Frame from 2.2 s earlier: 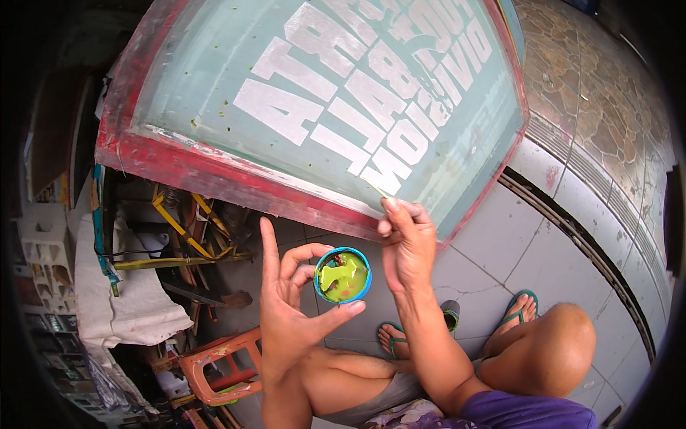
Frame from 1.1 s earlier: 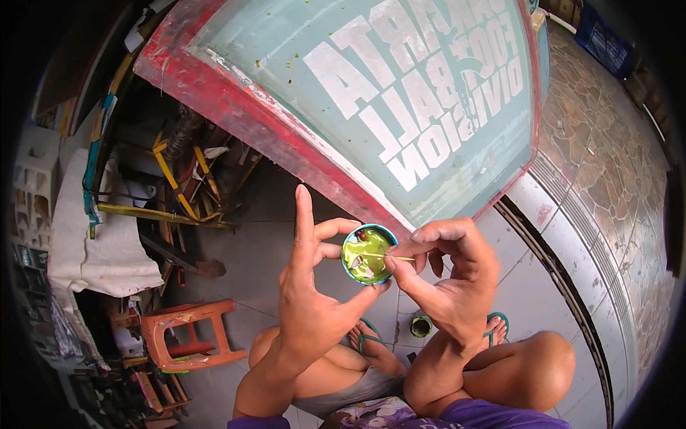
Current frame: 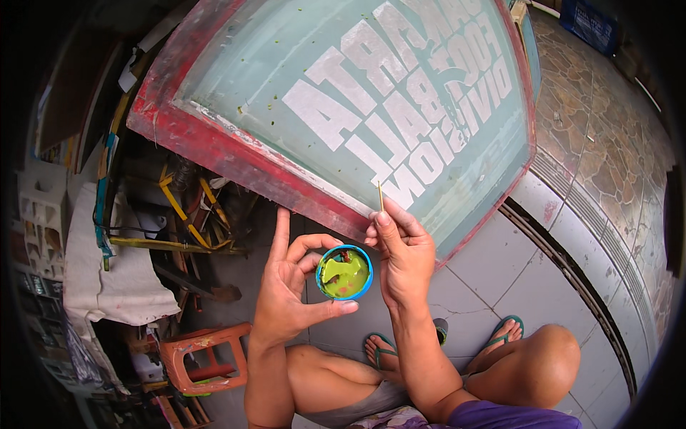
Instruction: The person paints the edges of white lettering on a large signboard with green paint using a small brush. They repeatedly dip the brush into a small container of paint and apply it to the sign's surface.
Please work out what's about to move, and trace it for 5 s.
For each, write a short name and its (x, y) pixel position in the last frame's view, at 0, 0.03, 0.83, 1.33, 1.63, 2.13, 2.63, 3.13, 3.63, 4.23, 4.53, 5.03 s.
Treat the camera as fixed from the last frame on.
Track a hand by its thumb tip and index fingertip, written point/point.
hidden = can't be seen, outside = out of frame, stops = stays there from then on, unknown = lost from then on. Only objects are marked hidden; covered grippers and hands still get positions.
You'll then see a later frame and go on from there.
small blue container of green paint: (344, 273) (344, 273) (338, 276) (338, 278) (339, 279) (339, 278) (329, 278) (351, 276) (308, 293) (301, 286) (306, 286) (307, 287)
thin wooden paint stick: (381, 198) (379, 199) (368, 198) (357, 186) (356, 186) (355, 187) (373, 241) (361, 273) (384, 205) (338, 168) (338, 163) (336, 162)
left hand: (357, 308)/(284, 206) (357, 308)/(284, 207) (348, 312)/(285, 206) (346, 315)/(286, 207) (348, 315)/(287, 207) (347, 315)/(286, 207) (348, 308)/(260, 211) (363, 300)/(292, 213) (324, 330)/(236, 215) (300, 331)/(257, 198) (305, 330)/(260, 198) (306, 329)/(259, 199)
right hand: (381, 213)/(378, 208) (379, 214)/(376, 208) (366, 212)/(362, 212) (357, 204)/(352, 207) (357, 204)/(352, 206) (356, 205)/(352, 207) (391, 250)/(390, 243) (385, 282)/(383, 273) (375, 223)/(370, 222) (333, 186)/(325, 187) (333, 181)/(325, 183) (333, 181)/(325, 185)

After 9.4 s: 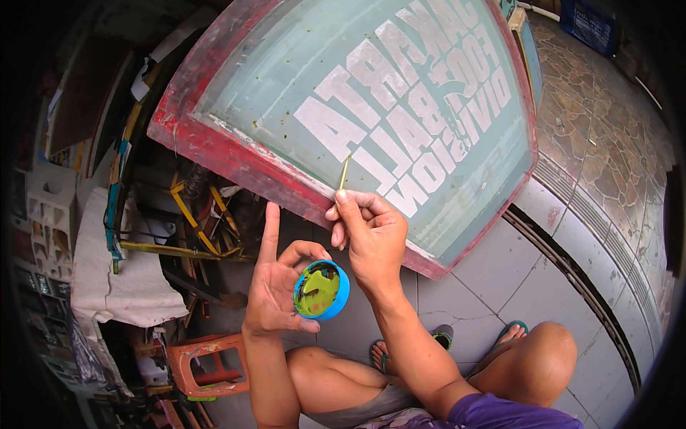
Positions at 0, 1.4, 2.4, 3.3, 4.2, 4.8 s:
small blue container of green paint: (320, 290) (353, 280) (332, 281) stops
thin wooden paint stick: (344, 174) (367, 279) (361, 194) (359, 190) (357, 189) (359, 197)
left hand: (321, 331)/(272, 206) (360, 299)/(297, 221) (337, 319)/(279, 207) (337, 322)/(279, 208) unknown
right hand: (342, 194)/(335, 198) (390, 287)/(386, 277) (356, 210)/(353, 211) (357, 207)/(351, 209) (354, 207)/(350, 210) (360, 215)/(356, 217)

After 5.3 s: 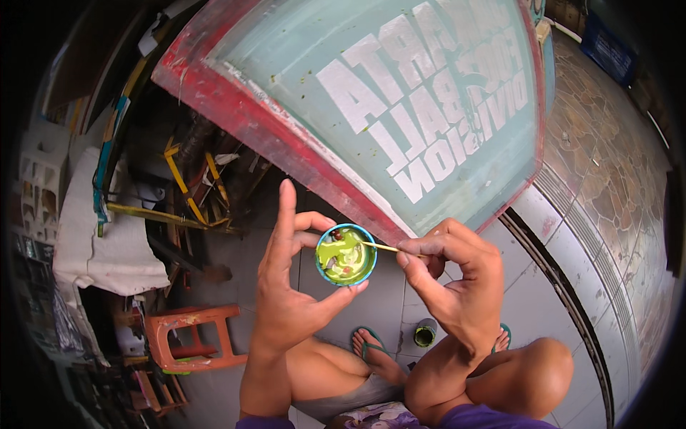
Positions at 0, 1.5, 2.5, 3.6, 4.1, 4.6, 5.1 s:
small blue container of green paint: (346, 255) (335, 261) stops
thin wooden paint stick: (381, 247) (364, 171) (367, 158) stops
left hand: (353, 285)/(285, 182) (340, 303)/(293, 179) stops
right hand: (409, 257)/(408, 245) (363, 185)/(357, 189) (362, 174)/(357, 176) (363, 172)/(357, 175) unknown

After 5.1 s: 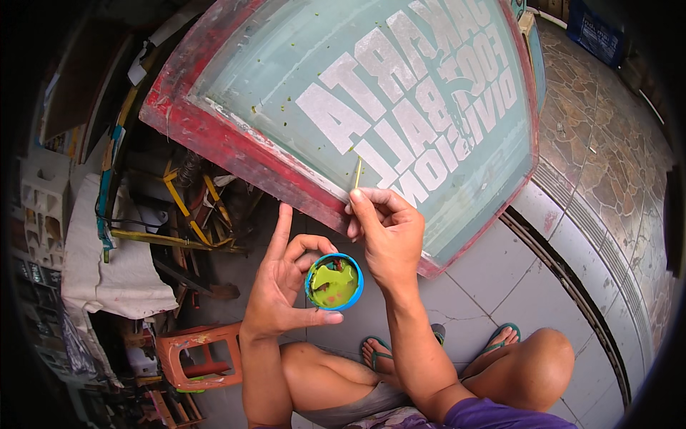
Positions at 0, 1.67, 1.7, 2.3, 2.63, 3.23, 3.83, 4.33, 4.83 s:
small blue container of green paint: (333, 282) (343, 276) (336, 275) (291, 283) (301, 285) (302, 288) (302, 283) (311, 273) hidden
thin wooden paint stick: (357, 175) (361, 261) (367, 248) (317, 161) (321, 155) (318, 155) (354, 201) (315, 149) (317, 146)
left hand: (341, 321)/(288, 203) (354, 302)/(288, 209) (350, 302)/(278, 207) (281, 331)/(268, 193) (292, 332)/(270, 193) (295, 332)/(269, 194) (314, 324)/(243, 201) (315, 314)/(266, 194) unknown
right hand: (357, 194)/(351, 197) (383, 275)/(383, 268) (388, 265)/(389, 259) (314, 180)/(311, 184) (317, 174)/(312, 177) (316, 174)/(312, 178) (363, 217)/(360, 215) (314, 170)/(307, 173) (317, 164)/(309, 171)

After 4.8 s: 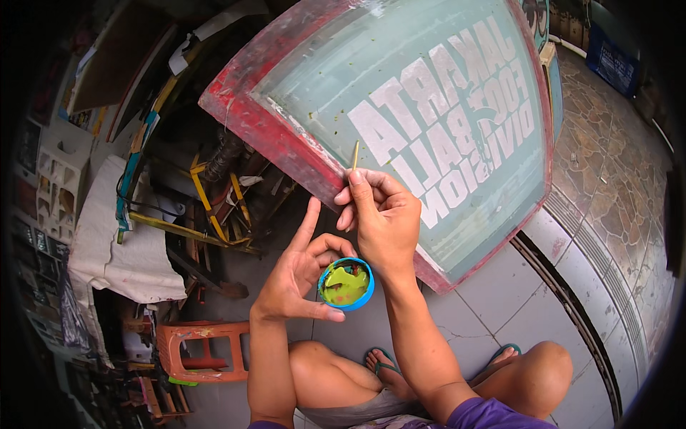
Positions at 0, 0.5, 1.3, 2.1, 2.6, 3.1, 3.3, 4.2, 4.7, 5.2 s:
small blue container of green paint: hidden hidden (366, 322) (414, 305) (417, 294) (412, 298) (413, 297) (424, 303) (430, 302) (431, 294)
thin wooden paint stick: (356, 156) (355, 156) (451, 210) (502, 215) (496, 216) (488, 226) (486, 217) (528, 227) (526, 238) (464, 279)
right hand: (355, 172)/(346, 178) (354, 174)/(346, 179) (451, 228)/(445, 223) (503, 230)/(507, 223) (498, 232)/(502, 228) (491, 238)/(500, 239) (492, 233)/(497, 233) (532, 228)/(536, 215) (521, 237)/(530, 225) (471, 281)/(478, 270)

